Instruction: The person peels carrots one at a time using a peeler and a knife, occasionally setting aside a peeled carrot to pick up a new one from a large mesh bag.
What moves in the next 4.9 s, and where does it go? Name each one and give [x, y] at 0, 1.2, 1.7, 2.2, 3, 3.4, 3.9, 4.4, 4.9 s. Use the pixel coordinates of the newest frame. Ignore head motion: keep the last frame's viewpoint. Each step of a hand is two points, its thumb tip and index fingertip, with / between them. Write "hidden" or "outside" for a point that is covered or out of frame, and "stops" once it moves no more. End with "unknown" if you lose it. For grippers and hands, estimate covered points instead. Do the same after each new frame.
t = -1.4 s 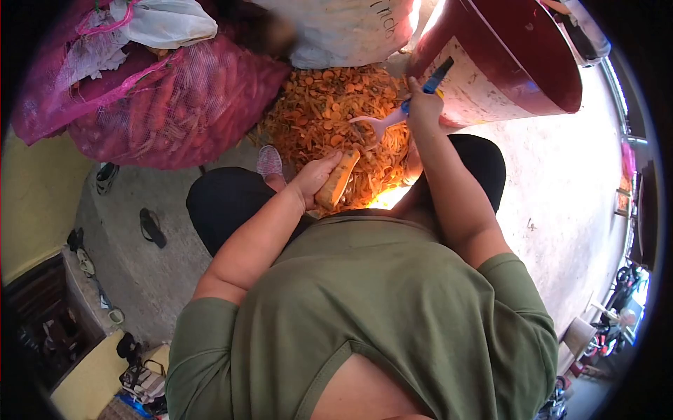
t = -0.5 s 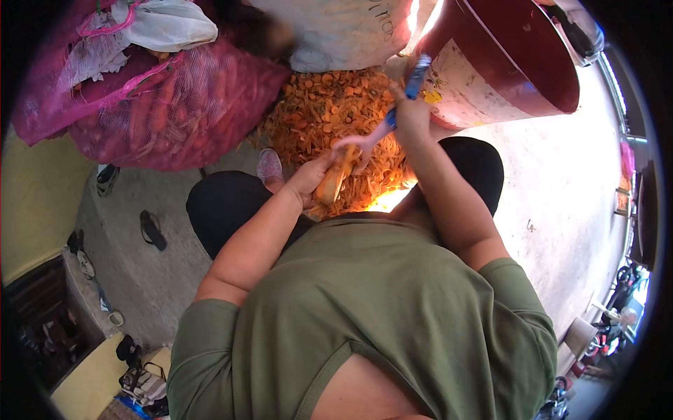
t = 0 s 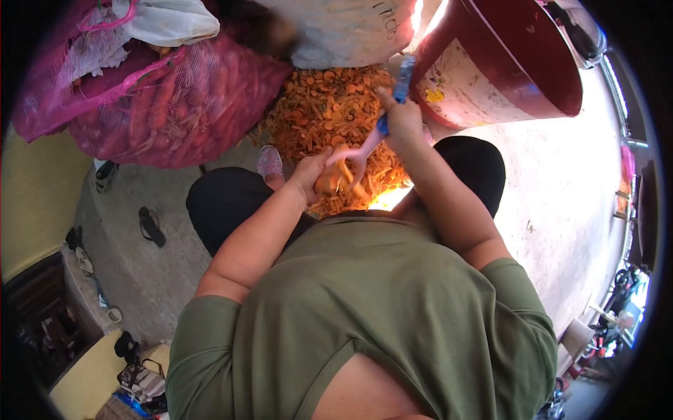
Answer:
carrot: [333, 176] [335, 170] [338, 177] [338, 177] [337, 173] [314, 152] [312, 158] [316, 151] [324, 147]
pink Y-shaped peeler: [362, 155] [353, 170] [361, 159] [372, 139] [381, 127] [397, 146] [417, 172] [415, 165] hidden
blue-handled knife: [401, 87] [382, 94] [391, 91] [416, 85] [433, 83] [344, 143] [340, 146] [344, 149] [380, 128]
left hand: [331, 146]/[345, 154] [332, 146]/[347, 154] [337, 146]/[352, 154] [337, 150]/[349, 155] [333, 146]/[351, 164] [329, 147]/[326, 148] [329, 154]/[325, 155] [330, 156]/[327, 145] [334, 153]/[323, 138]
right hand: [378, 89]/[383, 99] [361, 100]/[369, 108] [373, 93]/[379, 101] [393, 85]/[398, 92] [407, 79]/[408, 88] [352, 154]/[366, 150] [362, 157]/[365, 154] [361, 157]/[366, 153] [387, 140]/[393, 141]

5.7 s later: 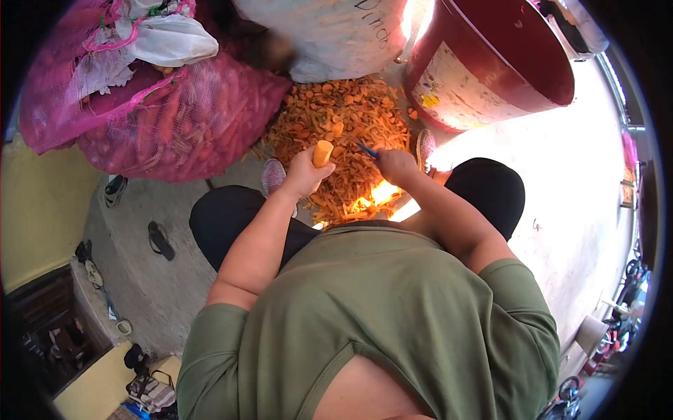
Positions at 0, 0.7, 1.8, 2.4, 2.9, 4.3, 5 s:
carrot: [322, 155] [320, 147] [343, 171] [325, 155] [312, 150] [314, 149] [321, 155]
pink Y-shaped peeler: hidden [364, 198] [385, 127] [403, 147] [418, 165] [414, 169] [404, 189]
blue-handled knife: [368, 151] [352, 142] [433, 83] [353, 137] [339, 150] [342, 149] [365, 128]
left hand: [332, 167]/[326, 159] [310, 137]/[313, 136] [342, 164]/[347, 171] [340, 161]/[335, 147] [325, 158]/[320, 152] [324, 157]/[318, 148] [338, 168]/[333, 159]
right hand: [374, 161]/[384, 161] [344, 158]/[348, 163] [409, 84]/[416, 89] [354, 146]/[369, 143] [358, 160]/[365, 156] [355, 160]/[362, 155] [366, 141]/[378, 146]

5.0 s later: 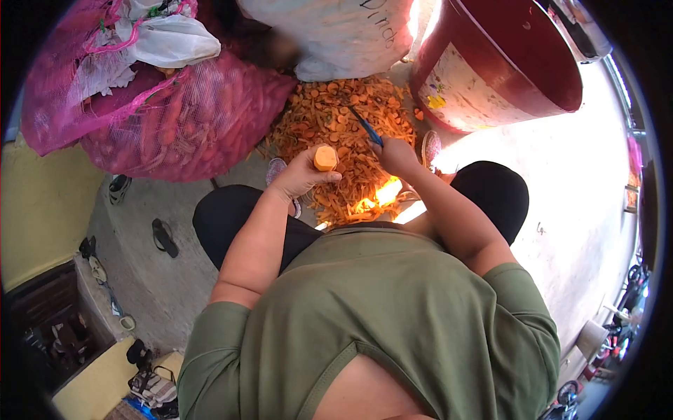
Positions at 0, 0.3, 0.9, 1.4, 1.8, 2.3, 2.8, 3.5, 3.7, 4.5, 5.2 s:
carrot: [325, 160] [322, 164] [334, 179] [334, 176] [329, 176] [332, 183] [548, 10] hidden hidden hidden hidden
carrot: hidden hidden hidden hidden hidden hidden hidden hidden [156, 72] [311, 163] [327, 179]
pink Y-shaped peeler: [408, 193] [395, 156] [388, 121] [366, 143] [382, 127] [389, 119] [381, 176] [377, 161] [374, 160] [375, 144] [346, 177]
blue-handled knife: [370, 130] [411, 84] [445, 79] [420, 80] [441, 77] [454, 83] [405, 110] [357, 103] [353, 104] [425, 82] [369, 91]
left hand: [342, 173]/[337, 163] [319, 141]/[334, 152] [330, 153]/[350, 169] [327, 154]/[346, 167] [323, 149]/[341, 161] [331, 158]/[350, 168] outside [160, 62]/[165, 64] [153, 58]/[157, 62] [302, 142]/[319, 145] [318, 159]/[333, 166]
right hand: [371, 144]/[383, 149] [390, 105]/[402, 109] [409, 79]/[418, 84] [389, 92]/[399, 95] [410, 80]/[420, 84] [418, 86]/[426, 91] [385, 123]/[395, 127] [356, 129]/[363, 122] [353, 129]/[359, 124] [395, 98]/[411, 95] [344, 112]/[353, 108]

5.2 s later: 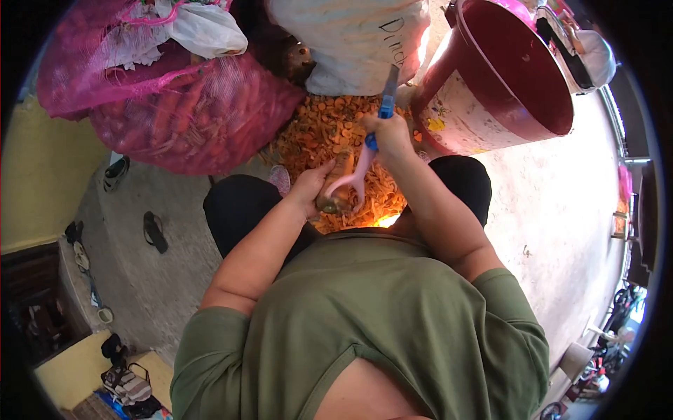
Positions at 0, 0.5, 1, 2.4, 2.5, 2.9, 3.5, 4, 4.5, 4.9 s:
pink Y-shaped peeler: [356, 178] [361, 166] [371, 151] [345, 186] [361, 165] [352, 175] [383, 135] [387, 135] [361, 165] [356, 168]
blue-handled knife: [386, 103] [395, 101] [412, 96] [376, 112] [397, 102] [384, 107] [435, 98] [435, 105] [388, 99] [389, 100]
right hand: [362, 119]/[369, 117] [370, 115]/[378, 114] [386, 103]/[394, 103] [355, 126]/[363, 126] [372, 117]/[379, 116] [364, 118]/[371, 119] [408, 99]/[413, 99] [409, 103]/[415, 104] [364, 111]/[372, 111] [364, 115]/[375, 115]

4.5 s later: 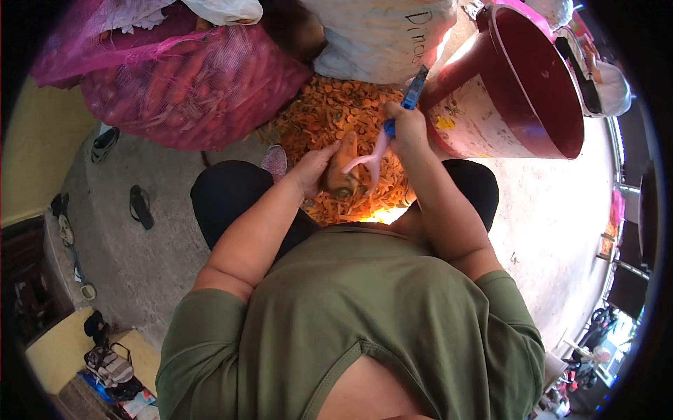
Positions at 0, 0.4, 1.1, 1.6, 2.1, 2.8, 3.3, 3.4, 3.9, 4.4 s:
carrot: [342, 166] [352, 162] [345, 184] [344, 197] [344, 189] [343, 183] [339, 158] [338, 156] [344, 162] [351, 177]
pink Y-shaped peeler: [373, 160] [370, 163] [409, 131] [409, 135] [398, 141] [396, 136] [364, 146] [364, 145] [377, 152] [406, 127]
blue-handled knife: [412, 94] [414, 96] [470, 108] [471, 110] [466, 113] [459, 111] [403, 110] [400, 108] [403, 99] [443, 89]
left hand: [338, 141]/[353, 151] [347, 145]/[361, 152] [343, 161]/[356, 163] [338, 176]/[354, 182] [338, 169]/[361, 181] [341, 163]/[353, 172] [342, 149]/[342, 142] [345, 152]/[343, 141] [348, 155]/[351, 147] [348, 155]/[361, 169]
right hand: [384, 103]/[392, 104] [385, 108]/[397, 109] [438, 97]/[442, 101] [440, 101]/[443, 105] [436, 106]/[442, 109] [429, 101]/[435, 108] [382, 124]/[384, 123] [379, 123]/[382, 123] [385, 122]/[396, 133] [423, 101]/[424, 112]

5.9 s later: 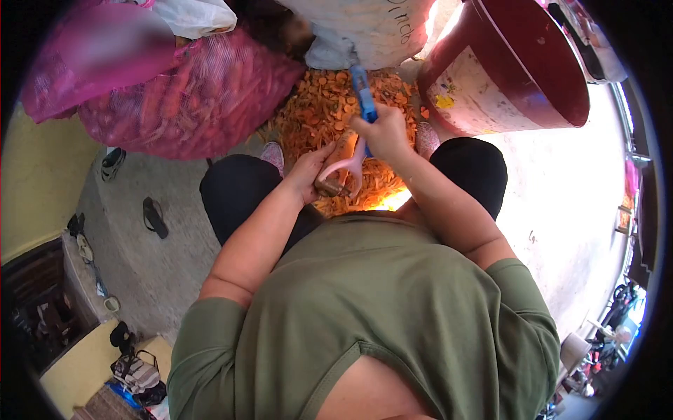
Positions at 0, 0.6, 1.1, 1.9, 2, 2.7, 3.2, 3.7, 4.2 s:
pink Y-shaped peeler: [353, 165] [372, 131] [350, 170] [388, 113] [387, 114] [348, 175] [347, 173] [358, 149] [393, 110]
blue-handled knife: [363, 94] [395, 73] [351, 99] [415, 68] [416, 67] [353, 102] [352, 100] [367, 84] [425, 66]
right hand: [355, 115]/[367, 124] [377, 94]/[385, 105] [349, 120]/[362, 126] [399, 84]/[405, 95] [396, 84]/[402, 96] [345, 127]/[356, 133] [345, 122]/[355, 127] [361, 108]/[370, 117] [406, 81]/[408, 90]

